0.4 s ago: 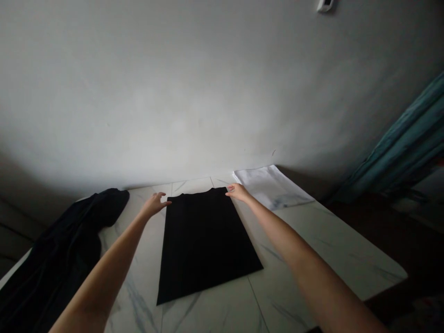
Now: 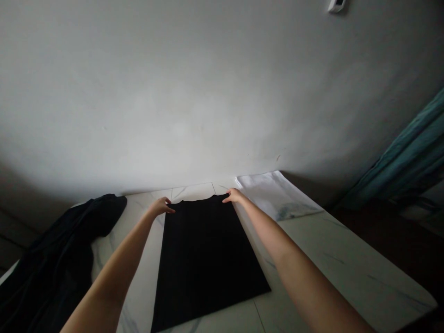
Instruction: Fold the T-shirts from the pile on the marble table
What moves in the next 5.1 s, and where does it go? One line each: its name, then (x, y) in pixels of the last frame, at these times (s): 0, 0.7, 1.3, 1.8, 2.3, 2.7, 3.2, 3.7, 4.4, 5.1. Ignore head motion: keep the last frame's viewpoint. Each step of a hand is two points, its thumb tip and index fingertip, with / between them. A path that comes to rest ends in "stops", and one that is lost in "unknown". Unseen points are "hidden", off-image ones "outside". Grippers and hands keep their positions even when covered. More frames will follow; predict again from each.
folded black T-shirt: (206, 254) (221, 249) (361, 249) (310, 199) (282, 198) (276, 204) (278, 202) (272, 207) (272, 204) (275, 199)
right hand: (223, 203)/(224, 195) (225, 198)/(227, 197) (325, 195)/(318, 193) (302, 165)/(301, 165) (277, 167)/(276, 167) (274, 172)/(273, 172) (279, 166)/(277, 165) (274, 173)/(275, 173) (283, 176)/(285, 176) (291, 197)/(290, 190)

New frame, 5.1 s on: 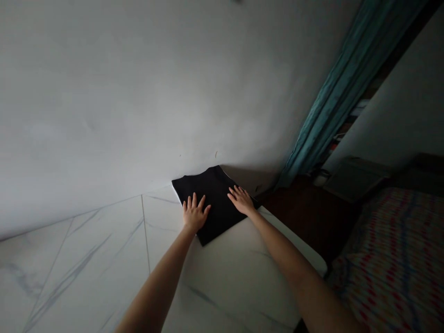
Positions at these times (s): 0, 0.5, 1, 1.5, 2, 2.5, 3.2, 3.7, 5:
left hand: (209, 207)/(204, 196) (198, 235)/(194, 219) (17, 315)/(25, 293) outside outside outside outside outside outside
right hand: (228, 196)/(228, 188) (241, 204)/(248, 199) (180, 268)/(176, 247) outside/(55, 332) outside unknown

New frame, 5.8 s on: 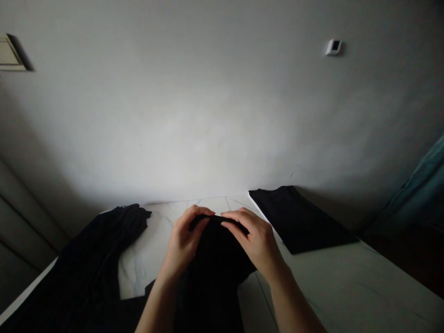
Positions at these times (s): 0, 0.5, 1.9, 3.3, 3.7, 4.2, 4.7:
black T-shirt with white neck label: (212, 282) (212, 274) (210, 290) (216, 288) (216, 292) (216, 294) (212, 285)
left hand: (207, 217)/(212, 215) (203, 215)/(203, 215) (206, 241)/(199, 240) (210, 229)/(215, 232) (221, 233)/(218, 229) (215, 230)/(217, 223) (183, 212)/(183, 212)
right hand: (226, 221)/(220, 217) (241, 214)/(235, 215) (285, 191)/(281, 190) (224, 232)/(224, 227) (228, 226)/(226, 228) (224, 226)/(225, 229) (244, 218)/(243, 204)

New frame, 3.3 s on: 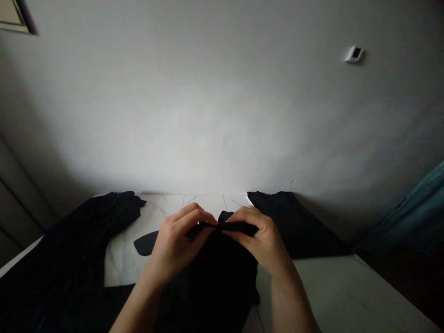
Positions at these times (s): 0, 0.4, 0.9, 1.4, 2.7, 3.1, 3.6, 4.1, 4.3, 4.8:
black T-shirt with white neck label: (212, 287) (211, 290) (210, 291) (203, 280) (232, 266) (213, 278) (199, 317) (215, 296) (205, 303) (207, 307)
left hand: (210, 223)/(215, 226) (221, 229)/(218, 224) (214, 225)/(218, 218) (182, 203)/(181, 203) (211, 201)/(200, 206) (193, 227)/(192, 232) (200, 289)/(198, 293) unknown
right hand: (224, 228)/(225, 222) (229, 222)/(227, 224) (225, 222)/(225, 225) (246, 216)/(247, 202) (305, 185)/(303, 187) (268, 219)/(270, 221) (259, 314)/(245, 273) (277, 226)/(278, 230) (273, 204)/(274, 209) (272, 210)/(275, 216)

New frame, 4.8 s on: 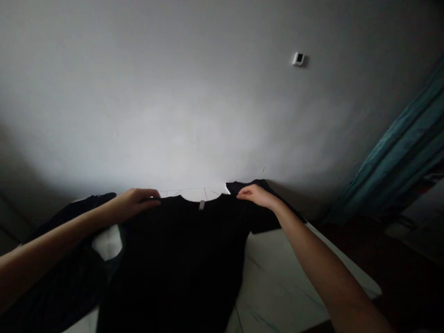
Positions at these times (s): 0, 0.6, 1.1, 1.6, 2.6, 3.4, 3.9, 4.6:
black T-shirt with white neck label: (180, 273) (182, 258) (180, 243) (182, 241) (179, 251) (179, 247) (186, 245) (186, 245)
left hand: (163, 207)/(159, 209) (147, 189)/(143, 193) (155, 190)/(155, 191) (158, 191)/(158, 193) (133, 207)/(128, 209) (125, 205)/(126, 205) (173, 202)/(169, 194) (174, 200)/(169, 193)
right hand: (233, 193)/(238, 198) (223, 186)/(229, 191) (207, 186)/(208, 189) (206, 188)/(206, 189) (228, 200)/(230, 197) (231, 191)/(233, 192) (196, 196)/(199, 190) (196, 196)/(200, 190)

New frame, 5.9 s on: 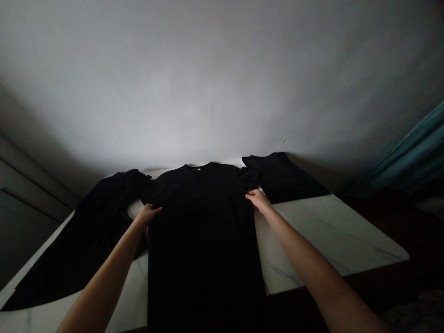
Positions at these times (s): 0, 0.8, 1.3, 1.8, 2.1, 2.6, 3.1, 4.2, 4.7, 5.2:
black T-shirt with white neck label: (203, 236) (204, 234) (202, 235) (204, 236) (201, 235) (204, 236) (207, 234) (206, 218) (206, 227) (206, 227)
right hand: (246, 195)/(246, 195) (247, 187)/(248, 188) (245, 192)/(249, 193) (251, 194)/(252, 192) (257, 213)/(262, 206) (257, 211)/(257, 204) (240, 207)/(240, 194) (222, 162)/(221, 164) (206, 184)/(205, 177) (201, 188)/(201, 181)

